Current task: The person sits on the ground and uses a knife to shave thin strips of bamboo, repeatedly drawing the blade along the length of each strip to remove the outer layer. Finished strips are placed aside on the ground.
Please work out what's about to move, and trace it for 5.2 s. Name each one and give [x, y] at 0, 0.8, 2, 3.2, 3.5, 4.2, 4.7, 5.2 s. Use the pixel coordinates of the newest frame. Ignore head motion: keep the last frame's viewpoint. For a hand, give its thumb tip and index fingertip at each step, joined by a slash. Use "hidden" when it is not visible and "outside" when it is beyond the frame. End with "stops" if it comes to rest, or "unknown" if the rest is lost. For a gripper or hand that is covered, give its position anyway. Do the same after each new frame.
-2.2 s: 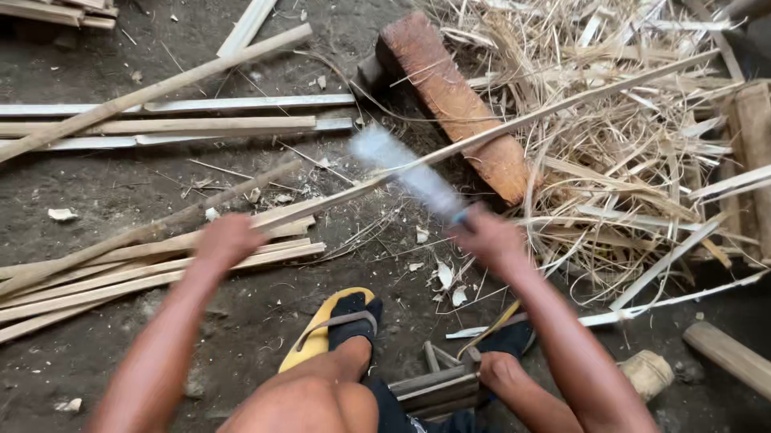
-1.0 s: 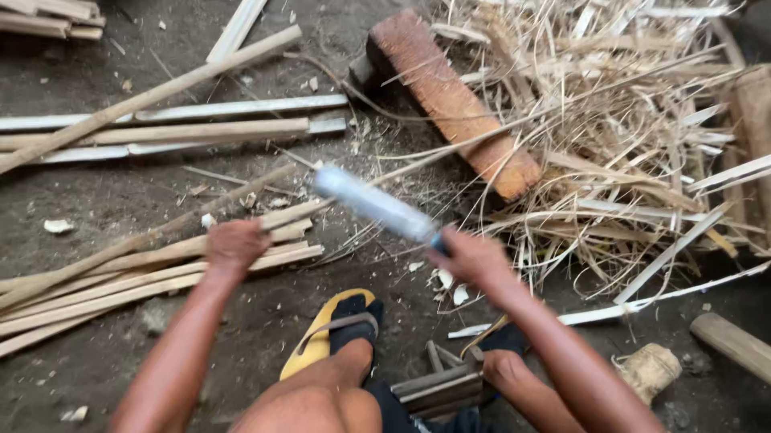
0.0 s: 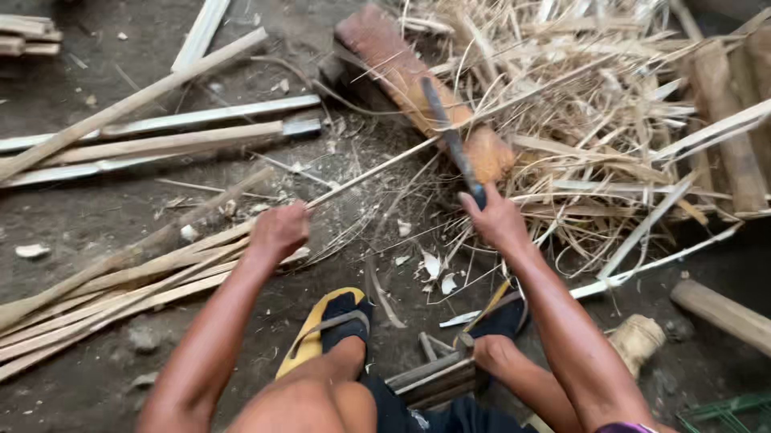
long knife with dark handle: [454, 144] [406, 181] [409, 176] [500, 144] [430, 197] [399, 189] [454, 160] [471, 156]
long thin bamboo strip: [385, 165] [370, 203] [336, 203] [271, 237] [275, 221] [330, 203] [307, 212] [286, 225]
left hand: [304, 222]/[306, 229] [368, 199]/[358, 220] [338, 203]/[328, 216] [243, 250]/[232, 249] [241, 238]/[235, 243] [340, 206]/[329, 219] [290, 224]/[286, 233] [262, 240]/[256, 242]
right hand: [462, 203]/[479, 204] [446, 218]/[464, 211] [433, 227]/[455, 220] [496, 194]/[514, 195] [475, 236]/[491, 224] [438, 238]/[460, 227] [460, 213]/[483, 214] [492, 212]/[509, 213]

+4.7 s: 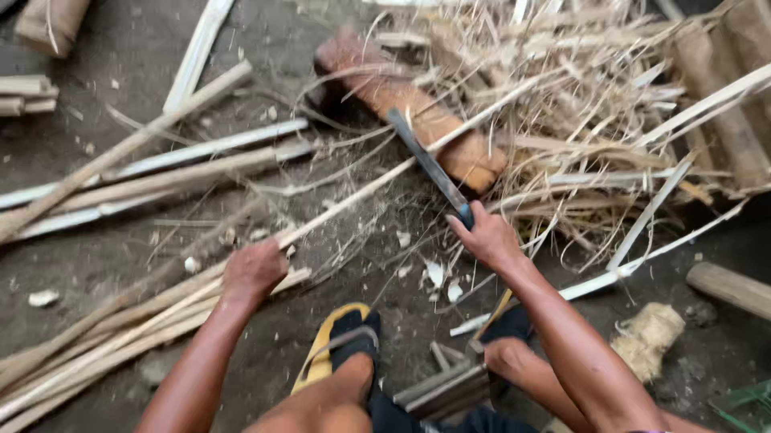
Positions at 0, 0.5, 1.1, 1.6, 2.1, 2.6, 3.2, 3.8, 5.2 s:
long knife with dark handle: [431, 168] [450, 162] [396, 211] [410, 182] [504, 128] [578, 110] [434, 193] [439, 219] [404, 191]
long thin bamboo strip: [295, 236] [278, 251] [330, 232] [325, 235] [278, 260] [279, 266] outside [359, 42] [227, 150]
left hand: [279, 249]/[276, 258] [255, 268]/[250, 271] [327, 240]/[317, 258] [334, 241]/[325, 251] [270, 274]/[265, 278] [230, 311]/[225, 311] [385, 41]/[369, 53] outside [226, 65]/[263, 139]
right hand: [444, 219]/[467, 218] [478, 215]/[496, 214] [441, 250]/[455, 241] [434, 250]/[456, 244] [498, 192]/[513, 204] [569, 161]/[576, 179] [430, 231]/[432, 232] [428, 268]/[434, 259] [403, 235]/[408, 224]

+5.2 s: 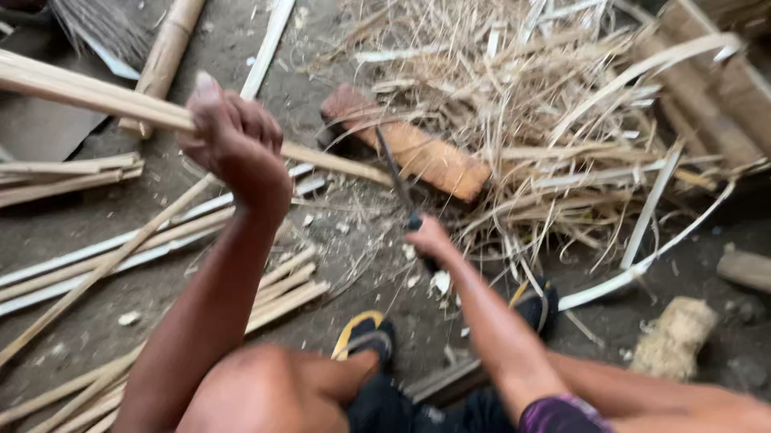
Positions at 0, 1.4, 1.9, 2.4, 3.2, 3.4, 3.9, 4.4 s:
long knife with dark handle: [401, 192] [437, 186] [407, 196] [447, 192] [402, 169] [380, 175] [439, 182] [444, 201]
long thin bamboo strip: [211, 126] [239, 59] [241, 83] [223, 74] [226, 88] [232, 91] [193, 58] [220, 37]
left hand: [204, 78]/[231, 119] [150, 24]/[232, 64] [202, 26]/[235, 77] [159, 23]/[180, 78] [175, 53]/[200, 100] [183, 44]/[201, 97] [110, 17]/[146, 71] outside/[190, 37]
right hand: [405, 230]/[410, 221] [439, 241]/[446, 229] [396, 237]/[407, 214] [440, 236]/[452, 221] [405, 255]/[415, 238] [414, 249]/[420, 231] [439, 233]/[445, 219] [440, 246]/[449, 239]

